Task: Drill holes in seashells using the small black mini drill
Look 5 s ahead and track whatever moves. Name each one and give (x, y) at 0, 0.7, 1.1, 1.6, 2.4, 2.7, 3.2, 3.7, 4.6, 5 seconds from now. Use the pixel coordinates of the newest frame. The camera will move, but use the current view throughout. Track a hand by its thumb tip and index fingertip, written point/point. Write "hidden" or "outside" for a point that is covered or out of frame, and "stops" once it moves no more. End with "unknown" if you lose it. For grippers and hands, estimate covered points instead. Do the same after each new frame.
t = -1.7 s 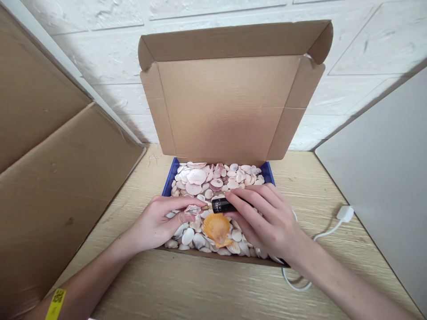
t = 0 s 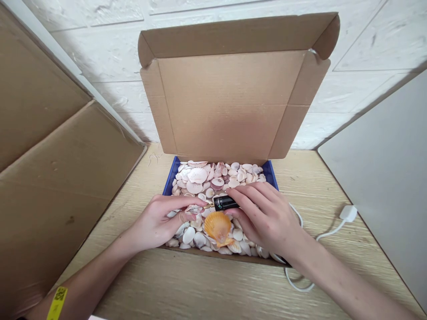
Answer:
right hand: (229, 209)/(227, 192) (230, 209)/(226, 193) (230, 209)/(227, 193) (229, 209)/(227, 192) (229, 209)/(227, 193) (228, 209)/(226, 193) (231, 208)/(230, 193) (227, 210)/(228, 192) (230, 212)/(227, 198) (225, 216)/(228, 199)

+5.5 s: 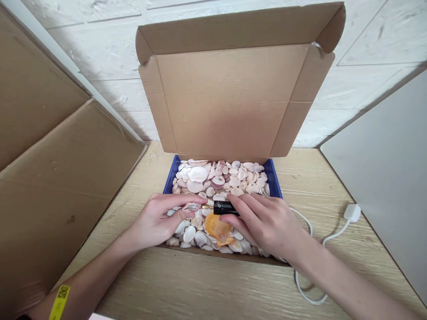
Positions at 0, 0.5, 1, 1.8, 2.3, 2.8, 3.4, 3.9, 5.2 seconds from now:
small black mini drill: (227, 207) (226, 205) (225, 207) (225, 210) (221, 211) (217, 213) (218, 212) (219, 211) (229, 200)
pink speckled ribbed seashell: (192, 206) (193, 204) (193, 205) (194, 206) (196, 211) (198, 211) (198, 211) (198, 209) (191, 195)
left hand: (194, 209)/(206, 203) (195, 207)/(205, 199) (195, 210)/(205, 202) (196, 211)/(205, 203) (199, 215)/(209, 207) (200, 216)/(211, 204) (200, 214)/(212, 203) (197, 213)/(211, 204) (193, 197)/(201, 190)
right hand: (225, 216)/(230, 200) (228, 212)/(230, 196) (231, 213)/(230, 199) (224, 219)/(228, 200) (232, 216)/(224, 201) (220, 223)/(220, 200) (220, 222)/(221, 200) (221, 219)/(222, 201) (227, 209)/(231, 194)

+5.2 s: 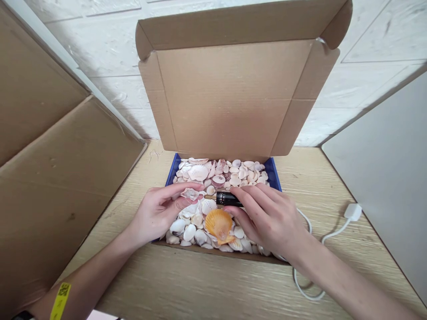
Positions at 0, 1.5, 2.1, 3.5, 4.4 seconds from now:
small black mini drill: (230, 199) (227, 204) (225, 203) (222, 211) (220, 206)
pink speckled ribbed seashell: (191, 194) (194, 204) (195, 205) (200, 209) (199, 207)
left hand: (194, 196)/(201, 189) (195, 205)/(207, 201) (196, 209)/(208, 202) (201, 213)/(214, 200) (201, 212)/(214, 199)
right hand: (227, 207)/(232, 193) (225, 210)/(229, 196) (235, 208)/(226, 197) (220, 219)/(223, 201) (234, 209)/(222, 197)

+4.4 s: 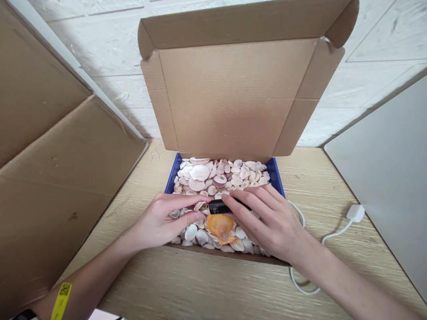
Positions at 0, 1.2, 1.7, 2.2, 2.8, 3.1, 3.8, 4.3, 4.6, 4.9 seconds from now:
small black mini drill: (222, 206) (234, 194) (234, 195) (234, 197) (230, 200) (230, 200) (230, 203) (232, 202) stops
pink speckled ribbed seashell: (201, 207) (194, 195) (189, 194) (182, 196) (184, 200) (184, 201) (187, 207) (188, 204) stops
left hand: (203, 212)/(216, 200) (197, 199)/(204, 193) (191, 195)/(201, 191) (185, 194)/(200, 191) (187, 199)/(201, 201) (181, 204)/(199, 204) (172, 215)/(197, 215) (185, 202)/(199, 208) (187, 201)/(200, 205) (189, 199)/(200, 203)
right hand: (237, 209)/(224, 197) (238, 201)/(236, 184) (238, 202)/(233, 186) (238, 206)/(233, 187) (233, 208)/(232, 191) (233, 208)/(231, 191) (235, 210)/(231, 195) (239, 207)/(234, 194) stops

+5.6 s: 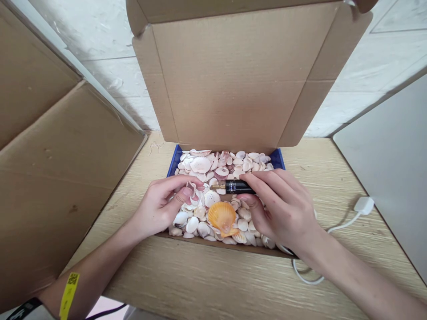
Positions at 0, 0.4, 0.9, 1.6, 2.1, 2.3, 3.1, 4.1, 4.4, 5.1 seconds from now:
small black mini drill: (239, 187) (241, 183) (241, 185) (240, 184) (240, 184) (243, 183) (236, 185) (242, 181) (252, 172) (269, 174)
pink speckled ribbed seashell: (192, 188) (195, 187) (194, 188) (193, 187) (193, 188) (193, 183) (194, 185) (195, 183) (197, 181) hidden
left hand: (192, 189)/(202, 188) (197, 191)/(201, 183) (195, 188)/(202, 182) (195, 188)/(202, 181) (193, 189)/(200, 183) (196, 189)/(198, 179) (198, 193)/(192, 180) (200, 190)/(201, 178) (197, 189)/(197, 175) unknown
right hand: (244, 192)/(240, 180) (245, 189)/(243, 176) (244, 191)/(242, 178) (242, 191)/(243, 177) (243, 192)/(243, 178) (244, 190)/(244, 176) (239, 192)/(238, 178) (245, 187)/(244, 172) (252, 177)/(251, 164) (266, 183)/(268, 166)

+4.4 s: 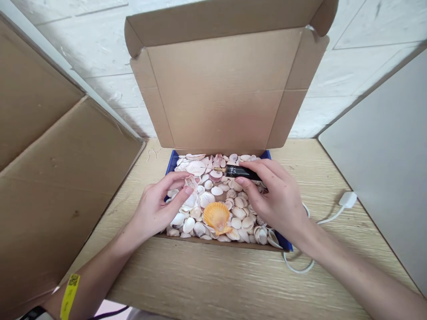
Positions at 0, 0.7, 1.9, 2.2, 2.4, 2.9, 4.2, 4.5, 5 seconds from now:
small black mini drill: (240, 172) (252, 174) (239, 176) (235, 176) (235, 177) (234, 177) (232, 180) (232, 181) (232, 184)
small white seashell: hidden hidden (198, 176) (193, 173) (194, 175) (195, 176) (197, 184) (197, 186) (196, 190)
right hand: (240, 177)/(239, 166) (251, 181)/(250, 166) (239, 182)/(237, 169) (237, 181)/(234, 171) (236, 181)/(234, 170) (236, 182)/(232, 171) (234, 186)/(230, 173) (234, 186)/(230, 174) (231, 189)/(229, 175)

